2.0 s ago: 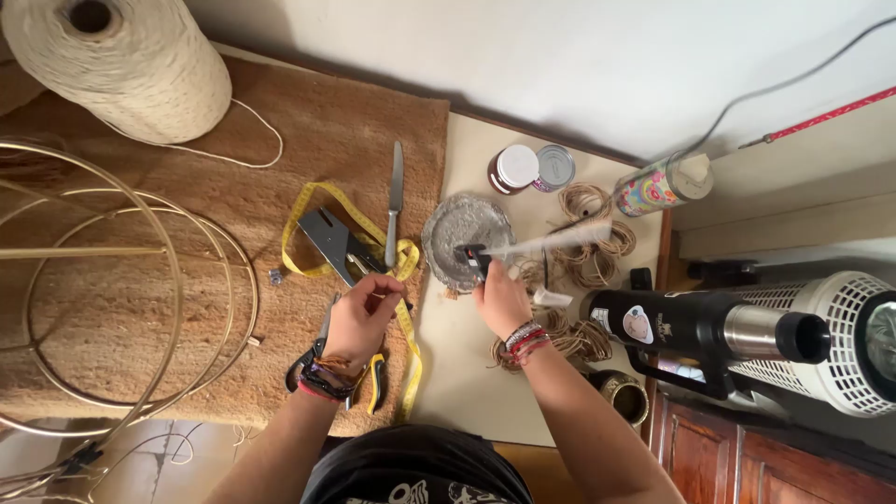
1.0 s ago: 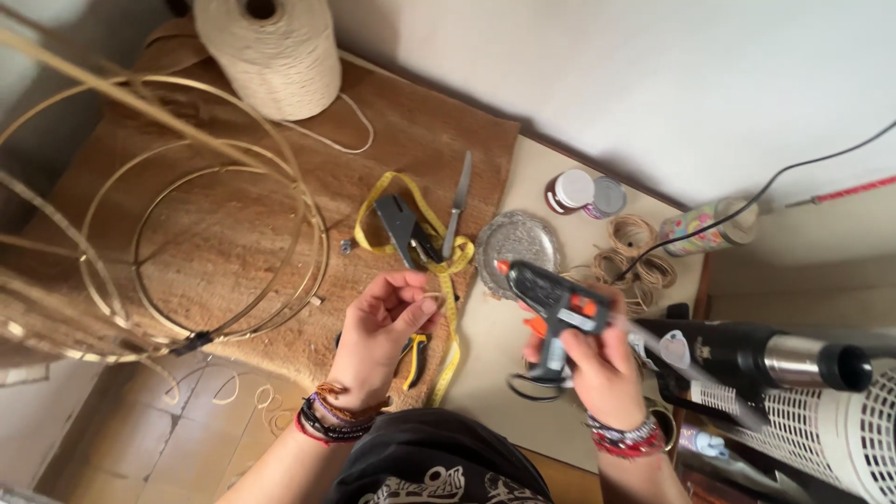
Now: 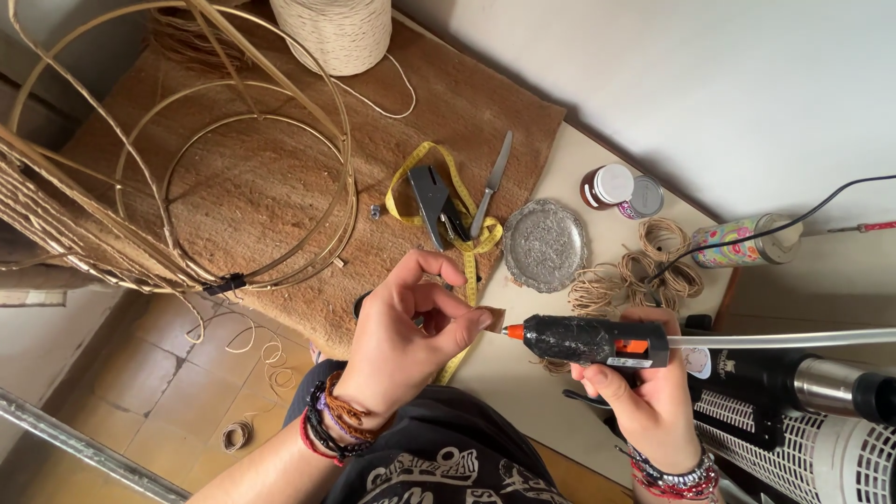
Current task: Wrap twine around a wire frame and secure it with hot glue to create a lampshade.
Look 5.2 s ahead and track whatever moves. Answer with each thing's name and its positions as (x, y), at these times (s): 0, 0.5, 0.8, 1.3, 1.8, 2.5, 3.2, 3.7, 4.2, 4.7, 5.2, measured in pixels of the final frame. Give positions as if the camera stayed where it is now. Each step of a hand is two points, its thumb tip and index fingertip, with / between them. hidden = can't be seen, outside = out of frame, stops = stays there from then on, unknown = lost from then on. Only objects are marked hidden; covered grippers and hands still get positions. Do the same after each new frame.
black and orange hot glue gun: (596, 342) (593, 339) (595, 331) (589, 318) (545, 264) (568, 319) (570, 321) (579, 327) (571, 334) (543, 290) (526, 277)
small brown paper strip: (493, 319) (494, 317) (497, 320) (501, 319) (485, 296) (490, 278) (491, 287) (491, 291) (490, 289) (477, 269) (479, 276)
left hand: (488, 319)/(460, 290) (490, 318)/(464, 288) (494, 319)/(467, 289) (496, 317)/(473, 289) (488, 297)/(481, 277) (485, 282)/(481, 277) (489, 290)/(482, 282) (488, 292)/(481, 286) (488, 288)/(484, 281) (475, 269)/(472, 269) (476, 283)/(475, 281)
right hand: (589, 363)/(618, 331) (588, 362)/(614, 327) (590, 353)/(620, 320) (581, 341)/(611, 313) (535, 281)/(554, 258) (568, 338)/(577, 317) (570, 341)/(579, 320) (577, 347)/(591, 323) (571, 354)/(583, 329) (533, 310)/(555, 279) (528, 307)/(541, 278)

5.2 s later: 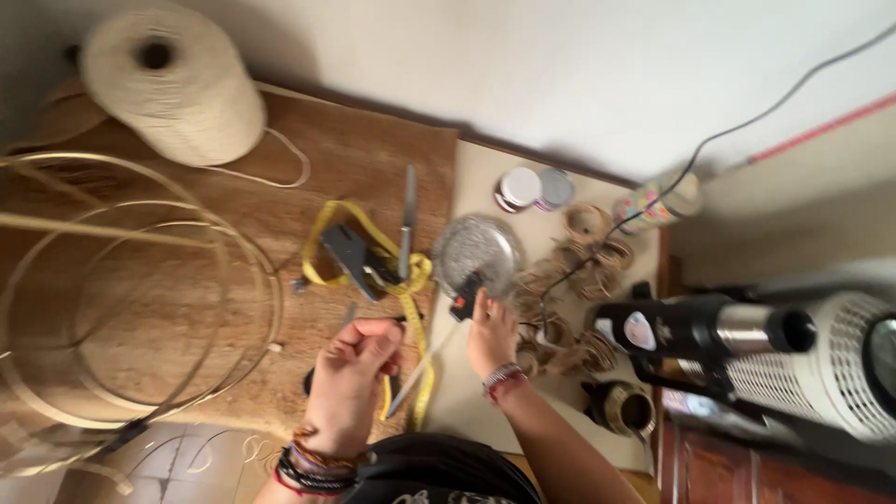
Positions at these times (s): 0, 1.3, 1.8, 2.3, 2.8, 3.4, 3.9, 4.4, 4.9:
black and orange hot glue gun: (468, 295) (451, 317) stops
small brown paper strip: (398, 325) (124, 443) (142, 434) (128, 437) (130, 435) hidden hidden hidden hidden
strand of tan twine: hidden (144, 398) (139, 415) (128, 422) (128, 426) (126, 427) (138, 420) (106, 442) outside
left hand: (396, 333)/(396, 330) (111, 450)/(99, 453) (115, 443)/(86, 457) (117, 441)/(88, 450) (114, 442)/(95, 436) (124, 437)/(99, 406) (149, 429)/(154, 425) (121, 466)/(131, 466) outside/(170, 472)
right hand: (480, 323)/(483, 291) (163, 434)/(160, 444) (174, 426)/(176, 437) (137, 439)/(146, 446) (131, 443)/(150, 450) (137, 438)/(154, 445) (143, 438)/(166, 447) (110, 456)/(80, 425) outside

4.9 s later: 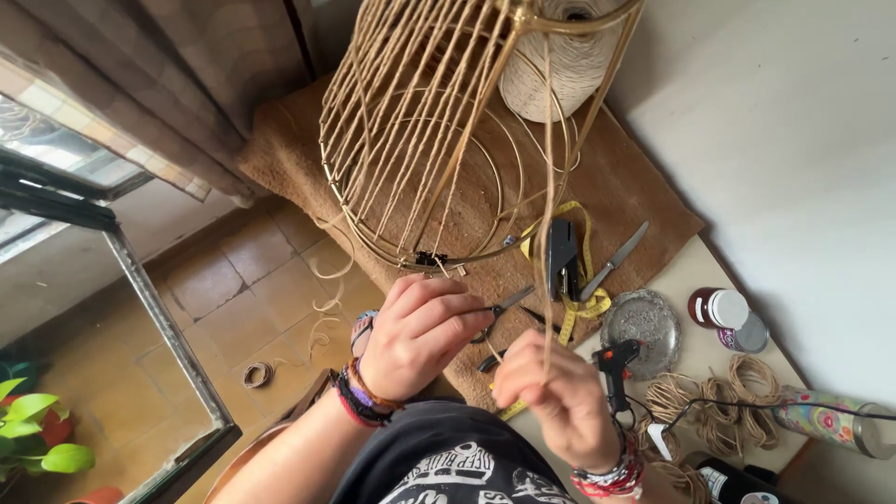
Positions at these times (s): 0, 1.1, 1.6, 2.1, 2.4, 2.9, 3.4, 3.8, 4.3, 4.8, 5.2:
black-handled scissors: (497, 309) (497, 309) (497, 309) (497, 309) (497, 309) (497, 309) (497, 309) (497, 309) (497, 309) (497, 309) (542, 326)
strand of tan twine: (496, 353) (502, 361) (502, 361) (484, 375) (497, 387) (485, 381) (471, 371) (462, 361) (466, 360) (471, 340) (479, 335)
left hand: (477, 331)/(492, 315) (484, 323)/(490, 327) (480, 332)/(491, 330) (423, 329)/(436, 322) (475, 342)/(468, 339) (469, 345)/(463, 339) (474, 366)/(467, 341) (468, 360)/(465, 343) (472, 358)/(468, 335) (479, 362)/(476, 342) (483, 356)/(478, 336)
right hand: (535, 393)/(503, 406) (523, 419)/(496, 413) (529, 416)/(500, 412) (495, 434)/(486, 430) (480, 431)/(489, 429) (482, 436)/(483, 435) (455, 437)/(470, 428) (485, 349)/(479, 332) (480, 347)/(486, 359) (497, 335)/(493, 336) (475, 330)/(483, 326)

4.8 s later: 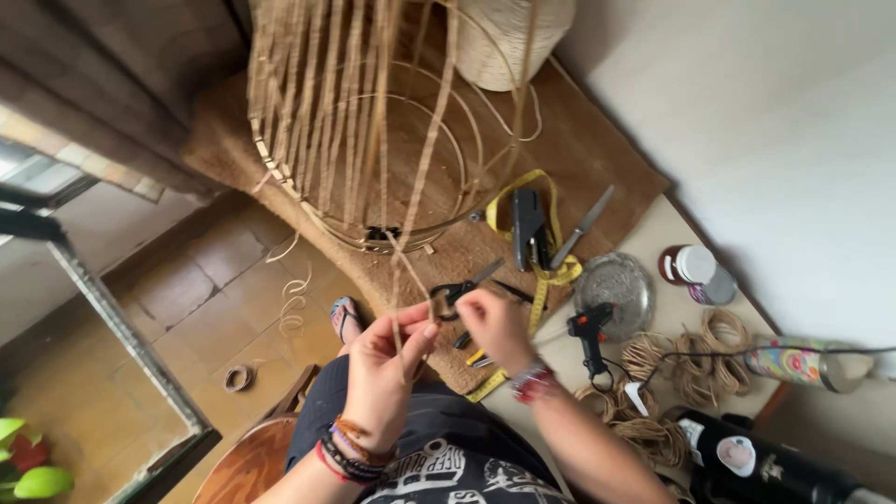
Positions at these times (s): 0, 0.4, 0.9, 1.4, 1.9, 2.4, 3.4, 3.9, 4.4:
black-handled scissors: (465, 287) (473, 285) (476, 308) (473, 343) (445, 326) (450, 325) (464, 304) (479, 274) (479, 274)
small brown paper strip: (437, 308) (440, 303) (439, 293) (437, 293) (431, 295) (437, 296) (414, 312) stops
strand of tan twine: (427, 308) (433, 301) (432, 293) (431, 294) (427, 293) (432, 293) (410, 309) stops
left hand: (436, 329)/(433, 309) (438, 321)/(433, 302) (440, 314)/(434, 293) (437, 315)/(431, 294) (432, 315)/(430, 296) (439, 315)/(435, 295) (416, 333)/(413, 310) stops
right hand: (461, 305)/(457, 306) (444, 305)/(453, 300) (465, 322)/(468, 312) (475, 393)/(451, 351) (435, 381)/(435, 347) (437, 374)/(437, 352) (460, 327)/(465, 306) (417, 270)/(413, 253) (395, 296)/(395, 289)

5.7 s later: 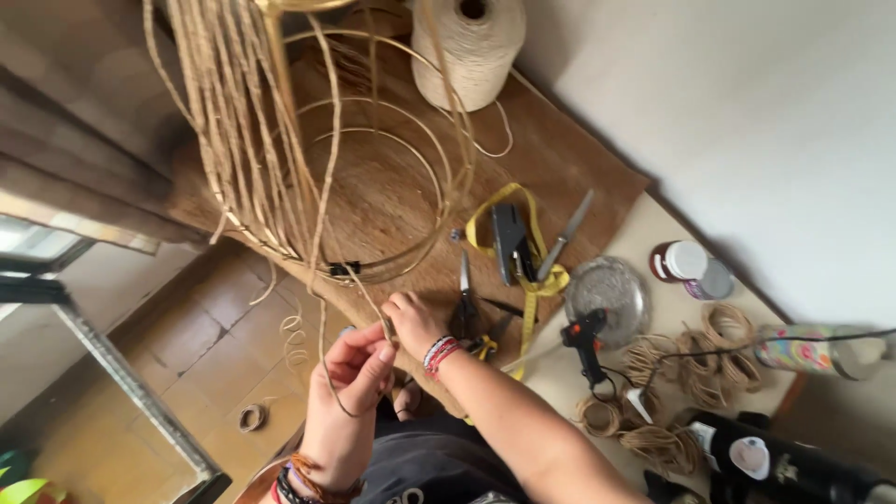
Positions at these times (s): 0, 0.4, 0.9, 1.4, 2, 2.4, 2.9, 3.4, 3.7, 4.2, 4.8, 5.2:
black and orange hot glue gun: (584, 333) (584, 333) (584, 333) (607, 317) (536, 309) (496, 299) (474, 304) (473, 306) (471, 302) stops
small brown paper strip: (389, 330) (387, 337) (381, 323) (392, 314) (405, 316) (400, 321) stops
strand of tan twine: (385, 326) (384, 333) (378, 314) (373, 296) (398, 309) (395, 313) stops
left hand: (392, 351)/(389, 327) (391, 356)/(389, 335) (381, 339)/(376, 320) (391, 331)/(382, 311) (408, 332)/(399, 312) (403, 336)/(397, 316) stops
right hand: (388, 319)/(387, 316) (356, 343)/(357, 334) (578, 348)/(592, 319) (593, 327)/(597, 337) (544, 347)/(526, 325) (512, 333)/(486, 315) (491, 326)/(492, 287) (488, 327)/(490, 288) (485, 323)/(486, 289) (480, 315)/(484, 273) (477, 326)/(479, 288) (483, 322)/(487, 281)

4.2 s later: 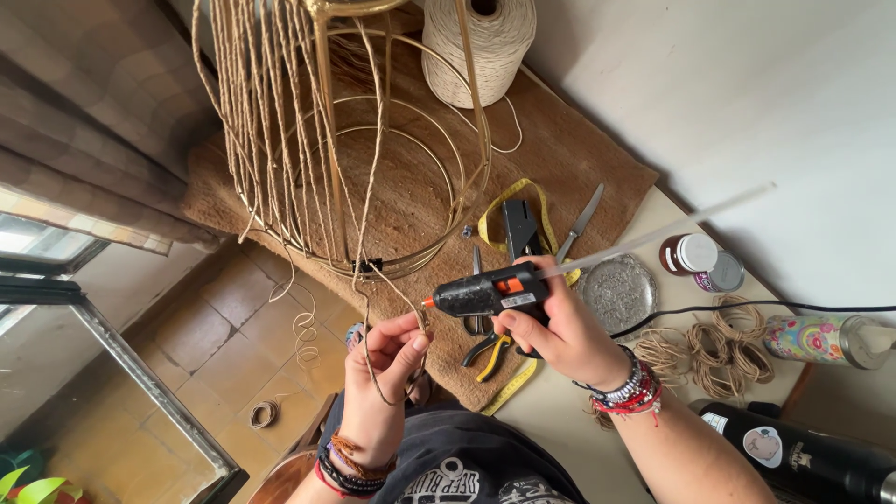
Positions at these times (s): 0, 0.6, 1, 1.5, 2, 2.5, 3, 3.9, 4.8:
black and orange hot glue gun: (493, 293) (492, 301) (495, 298) (507, 310) (571, 313) (596, 317) (603, 328) stops
small brown paper strip: (423, 322) (423, 324) (423, 325) (423, 324) (411, 318) (380, 304) (395, 314) (425, 334) hidden
strand of tan twine: (419, 316) (418, 318) (419, 319) (419, 318) (390, 305) (366, 294) (399, 302) (428, 351) (438, 344)
left hand: (424, 340)/(422, 318) (424, 341)/(422, 317) (425, 342)/(422, 319) (424, 342)/(420, 320) (411, 336)/(402, 315) (387, 323)/(383, 304) (447, 332)/(441, 312) (414, 342)/(427, 328) (429, 331)/(442, 324)
right hand: (507, 315)/(509, 273) (505, 326)/(506, 288) (510, 322)/(513, 282) (522, 333)/(517, 299) (568, 334)/(599, 304) (589, 357)/(610, 312) (445, 393)/(435, 365) (452, 395)/(450, 393) (465, 381)/(467, 380)

